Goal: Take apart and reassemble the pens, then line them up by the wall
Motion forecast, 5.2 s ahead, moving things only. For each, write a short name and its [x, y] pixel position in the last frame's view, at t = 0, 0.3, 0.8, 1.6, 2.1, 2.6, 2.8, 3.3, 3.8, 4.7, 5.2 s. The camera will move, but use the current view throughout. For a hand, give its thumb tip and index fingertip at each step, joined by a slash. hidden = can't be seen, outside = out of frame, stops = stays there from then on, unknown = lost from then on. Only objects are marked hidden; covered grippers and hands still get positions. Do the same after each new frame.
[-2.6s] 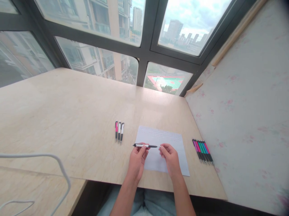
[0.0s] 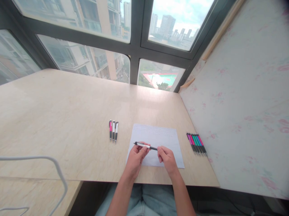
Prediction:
white pen with black grip: [146, 146] [147, 146] [148, 147] [162, 146] [162, 144] [162, 142] [163, 142] [169, 142] stops
left hand: [147, 147]/[146, 145] [147, 147]/[146, 145] [150, 147]/[149, 142] [151, 149]/[151, 146] [152, 150]/[152, 148] [154, 152]/[155, 151] [153, 151]/[154, 150] [145, 145]/[146, 146] [145, 145]/[146, 146] [149, 156]/[150, 149] [146, 155]/[147, 149]
right hand: [159, 147]/[160, 158] [161, 145]/[157, 156] [149, 147]/[145, 144] [164, 139]/[164, 132] [163, 141]/[167, 132] [164, 142]/[173, 133] [162, 144]/[168, 135] [170, 142]/[180, 135] [172, 142]/[182, 136] stops

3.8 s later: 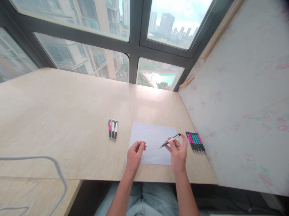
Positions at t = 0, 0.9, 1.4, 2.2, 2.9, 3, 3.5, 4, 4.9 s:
white pen with black grip: [170, 141] [170, 141] [170, 141] [172, 141] [173, 141] [173, 141] [173, 142] [183, 145] [182, 134]
left hand: [144, 144]/[146, 145] [148, 155]/[149, 148] [146, 154]/[147, 148] [146, 154]/[146, 147] [146, 153]/[146, 147] [146, 154]/[146, 147] [145, 154]/[146, 147] [144, 151]/[145, 144] [151, 155]/[152, 147]
right hand: [172, 141]/[181, 135] [171, 141]/[179, 135] [172, 141]/[181, 136] [172, 142]/[183, 137] [174, 142]/[184, 137] [174, 142]/[184, 137] [173, 142]/[183, 137] [180, 140]/[181, 144] [177, 129]/[177, 135]

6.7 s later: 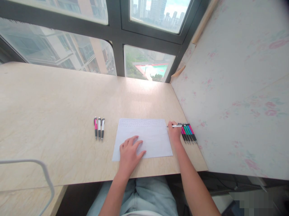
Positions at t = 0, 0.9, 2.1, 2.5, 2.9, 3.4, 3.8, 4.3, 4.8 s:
white pen with black grip: [175, 126] [173, 126] [165, 134] [169, 132] [179, 132] stops
left hand: [142, 151]/[143, 143] [142, 152]/[143, 143] [142, 151]/[143, 143] [142, 150]/[142, 143] [141, 150]/[142, 143] [141, 150]/[142, 143] [142, 151]/[142, 143] [135, 146]/[136, 139] [97, 130]/[97, 126]
right hand: [170, 122]/[170, 128] [172, 123]/[178, 117] [167, 137]/[166, 136] [172, 137]/[172, 137] [181, 135]/[182, 135] [182, 136]/[182, 136] [182, 135]/[182, 136] [169, 137]/[169, 138] [171, 137]/[170, 138]

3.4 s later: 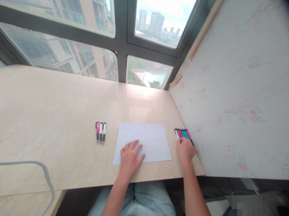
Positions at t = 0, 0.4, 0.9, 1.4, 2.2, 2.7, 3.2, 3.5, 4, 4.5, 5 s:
pink pen: [98, 131] [98, 131] [98, 131] [97, 131] [100, 133] [97, 132] [96, 133] [126, 145] [147, 151] [154, 149] [154, 147]
left hand: [142, 154]/[143, 147] [142, 155]/[143, 147] [136, 149]/[137, 143] [99, 133]/[100, 129] [99, 136]/[100, 132] [99, 134]/[96, 137] [99, 133]/[97, 134] [127, 146]/[126, 146] [148, 155]/[148, 154] [149, 157]/[150, 159] [148, 160]/[148, 158]
right hand: [181, 140]/[180, 141] [180, 140]/[181, 140] [169, 141]/[169, 142] [170, 141]/[169, 142] stops

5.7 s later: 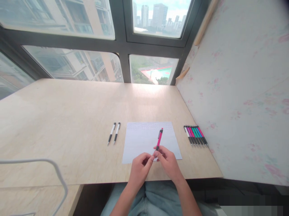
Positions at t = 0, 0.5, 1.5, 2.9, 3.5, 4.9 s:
pink pen: [158, 143] [141, 150] [143, 155] [141, 152] [141, 151] [133, 148]
left hand: [153, 157]/[154, 161] [145, 152]/[145, 150] [149, 156]/[149, 152] [146, 152]/[145, 150] [146, 152]/[145, 152] [138, 150]/[137, 147]
right hand: [156, 152]/[153, 150] [160, 149]/[155, 159] [158, 148]/[160, 161] [156, 152]/[154, 160] [155, 155]/[153, 155] [156, 146]/[154, 145]

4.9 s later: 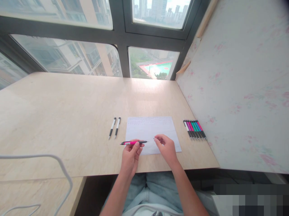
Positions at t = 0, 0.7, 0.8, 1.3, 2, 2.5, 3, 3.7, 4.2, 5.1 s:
pink pen: [134, 142] [130, 143] [130, 143] [131, 143] [126, 142] [127, 143] [130, 144] [138, 144] [140, 146] [141, 146]
silver pen tip cone: [154, 139] [146, 133] [145, 132] [140, 129] stops
black pen grip sleeve: hidden hidden hidden hidden [151, 137] [144, 130] stops
left hand: [139, 143]/[138, 141] [135, 143]/[135, 141] [135, 143]/[135, 141] [136, 143]/[136, 141] [131, 142]/[130, 140] [132, 143]/[132, 141] [137, 145]/[134, 142] [139, 144]/[140, 143] [139, 145]/[140, 145] [142, 145]/[143, 146]
right hand: [156, 139]/[154, 139] [141, 129]/[140, 128] [141, 129]/[140, 128] [147, 131]/[143, 136] [155, 139]/[154, 138] [145, 132]/[145, 133] [143, 143]/[143, 147] [150, 144]/[150, 150] [151, 144]/[151, 154] [152, 148]/[152, 153]

